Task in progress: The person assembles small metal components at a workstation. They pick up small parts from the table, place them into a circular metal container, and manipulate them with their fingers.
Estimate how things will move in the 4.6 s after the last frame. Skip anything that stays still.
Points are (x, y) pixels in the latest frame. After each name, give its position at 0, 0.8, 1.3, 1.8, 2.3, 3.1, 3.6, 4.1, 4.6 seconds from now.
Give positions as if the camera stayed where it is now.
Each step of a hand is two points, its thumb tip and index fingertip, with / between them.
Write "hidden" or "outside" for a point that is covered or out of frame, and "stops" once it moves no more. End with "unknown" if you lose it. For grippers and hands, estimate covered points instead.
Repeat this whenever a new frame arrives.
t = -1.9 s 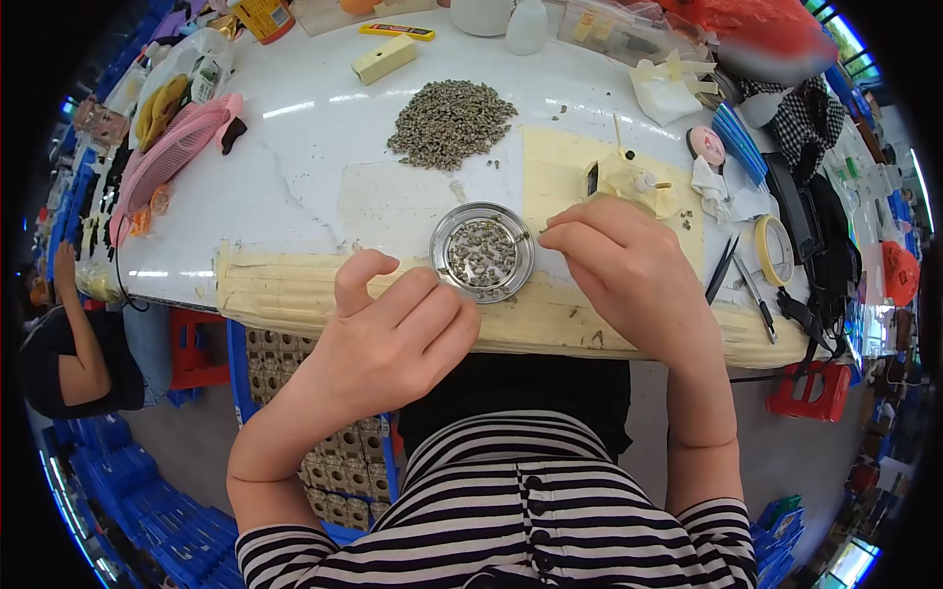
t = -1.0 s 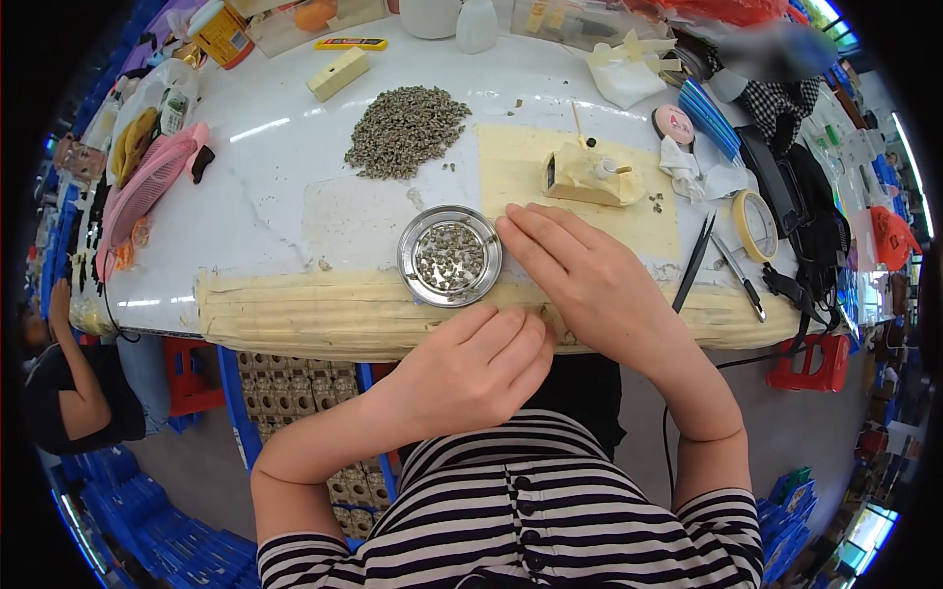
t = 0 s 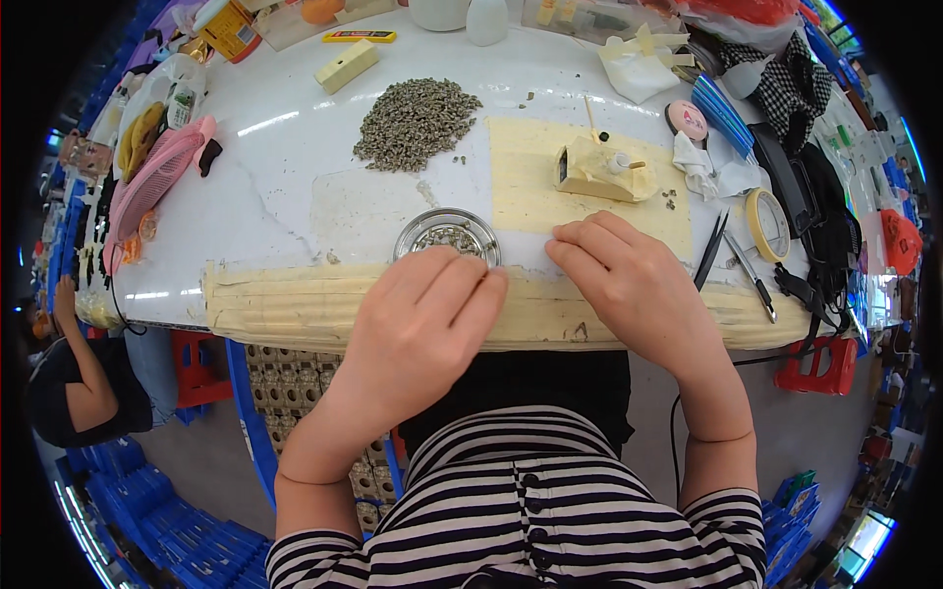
round metal dish: (446, 243) (445, 261) (520, 267) stops
left hand: (474, 306)/(495, 278) (450, 320)/(421, 220) (516, 323)/(505, 226) (456, 154)/(458, 146) (446, 158)/(445, 150) (468, 120)/(465, 116) (465, 121)/(457, 120) (459, 126)/(454, 127) (440, 155)/(441, 141)
right hand: (585, 281)/(565, 251) (581, 256)/(573, 240) (615, 260)/(615, 244) (615, 255)/(619, 242) (609, 260)/(615, 245) (609, 261)/(614, 246) unknown

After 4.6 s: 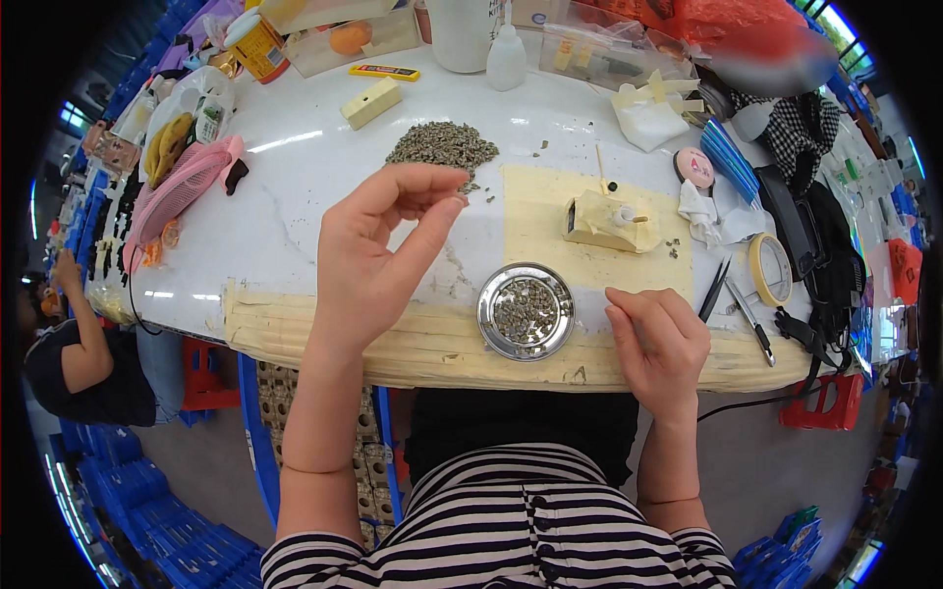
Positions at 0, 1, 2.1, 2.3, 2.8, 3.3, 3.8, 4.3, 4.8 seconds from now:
small metal part: (464, 193) (539, 283) stops
left hand: (456, 204)/(458, 190) (527, 298)/(533, 280) (531, 299)/(528, 275) (528, 294)/(531, 274) (529, 292)/(529, 276) (523, 290)/(523, 273) stops
right hand: (609, 309)/(616, 297) (546, 292)/(551, 268) (551, 289)/(556, 271) stops

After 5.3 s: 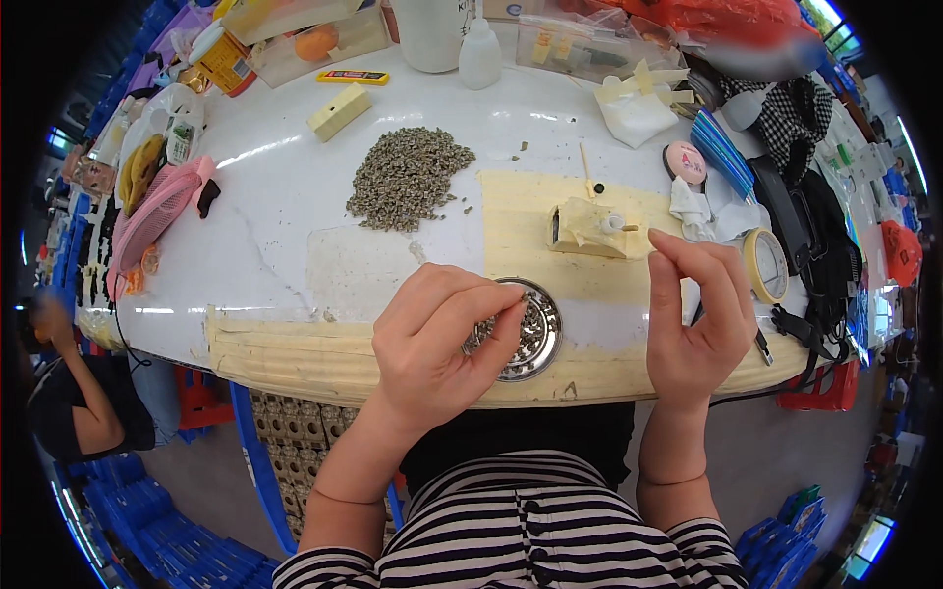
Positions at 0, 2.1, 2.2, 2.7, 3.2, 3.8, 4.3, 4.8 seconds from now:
short wooden applicator stick: (631, 228) (581, 300) (581, 300) (675, 254) (629, 212) stops
left hand: (506, 301)/(511, 291) (522, 311)/(527, 296) (521, 311)/(525, 296) (509, 304)/(516, 296) (509, 309)/(516, 295) (521, 315)/(530, 299) (516, 308)/(523, 293) (516, 310)/(517, 295)
right hand: (640, 258)/(653, 237) (590, 300)/(587, 282) (588, 300)/(585, 282) (673, 254)/(674, 244) (615, 277)/(622, 245) (544, 313)/(549, 309) (546, 314)/(550, 297) (539, 323)/(539, 292)

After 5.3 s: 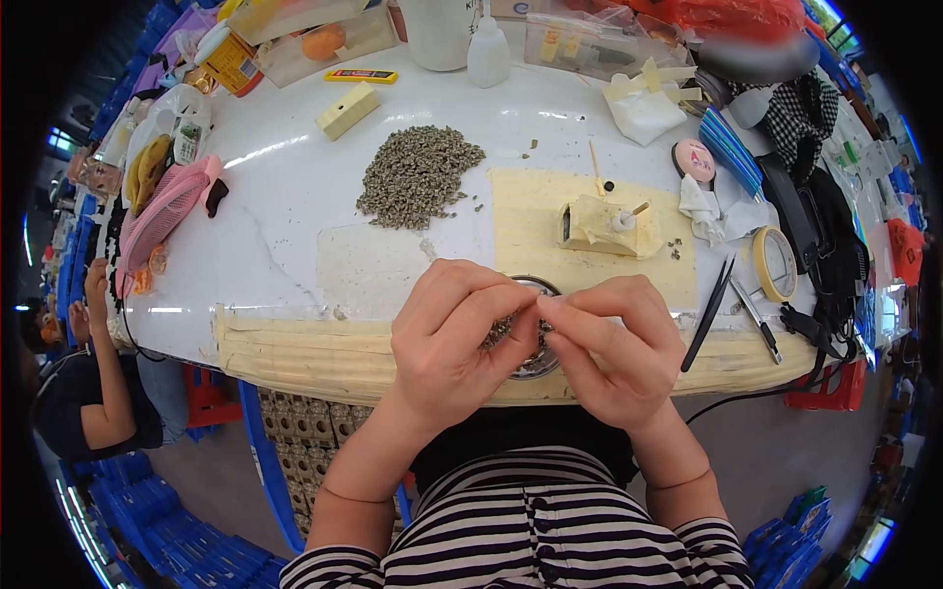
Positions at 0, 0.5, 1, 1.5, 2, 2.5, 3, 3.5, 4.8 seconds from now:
small metal part: (539, 300) (550, 307) (550, 308) (552, 305) (558, 309) (562, 314) stops
left hand: (529, 307)/(527, 292) (531, 311)/(533, 300) (534, 312)/(537, 300) (538, 314)/(540, 303) (541, 314)/(547, 297) (541, 325)/(551, 299) (541, 321)/(548, 306) stops
right hand: (548, 327)/(545, 298) (551, 323)/(548, 287) (549, 320)/(551, 295) (558, 310)/(566, 304) (563, 313)/(568, 307) (564, 315)/(565, 311) (569, 322)/(568, 319) (566, 332)/(563, 325) (570, 329)/(573, 319)

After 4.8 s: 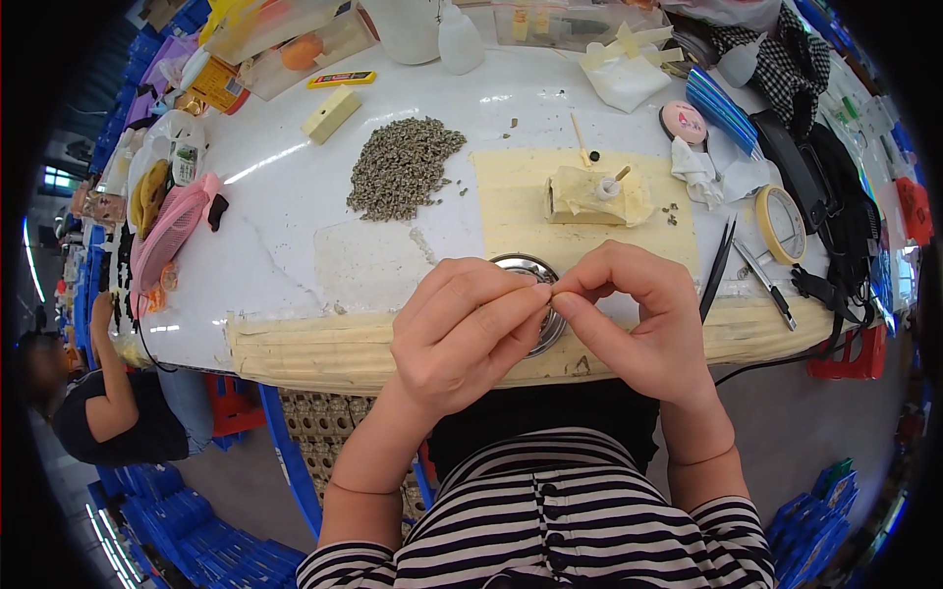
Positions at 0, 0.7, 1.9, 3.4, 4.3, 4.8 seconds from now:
small metal part: (551, 296) (549, 294) (538, 281) (548, 289) (531, 282) (528, 276)
left hand: (534, 303)/(540, 285) (536, 296)/(538, 281) (524, 284)/(518, 274) (532, 291)/(533, 275) (515, 294)/(515, 270) (514, 290)/(519, 272)
right hand: (560, 304)/(563, 293) (559, 297)/(556, 288) (549, 287)/(551, 276) (554, 291)/(553, 284) (542, 289)/(542, 271) (541, 281)/(539, 267)

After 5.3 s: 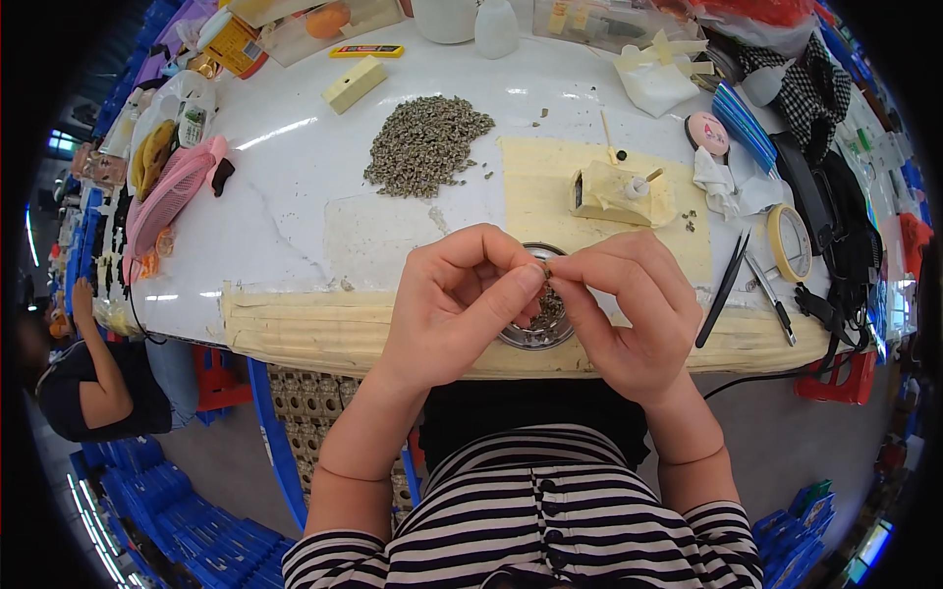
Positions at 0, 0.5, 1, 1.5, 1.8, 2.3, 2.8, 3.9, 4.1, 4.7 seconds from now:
small metal part: (547, 271) (544, 267) (519, 252) (518, 255) (524, 255) (526, 256) (525, 255) (537, 258) stops
left hand: (530, 275)/(535, 275) (528, 271)/(530, 266) (499, 255)/(509, 253) (498, 258)/(505, 256) (502, 259)/(509, 257) (507, 261)/(518, 256) (502, 259)/(511, 253) (514, 259)/(524, 258) (523, 267)/(535, 263) (530, 273)/(532, 264)
right hand: (554, 279)/(561, 261) (556, 283)/(560, 257) outside outside outside outside outside (567, 345)/(565, 317) (565, 284)/(562, 264) (559, 270)/(553, 248)

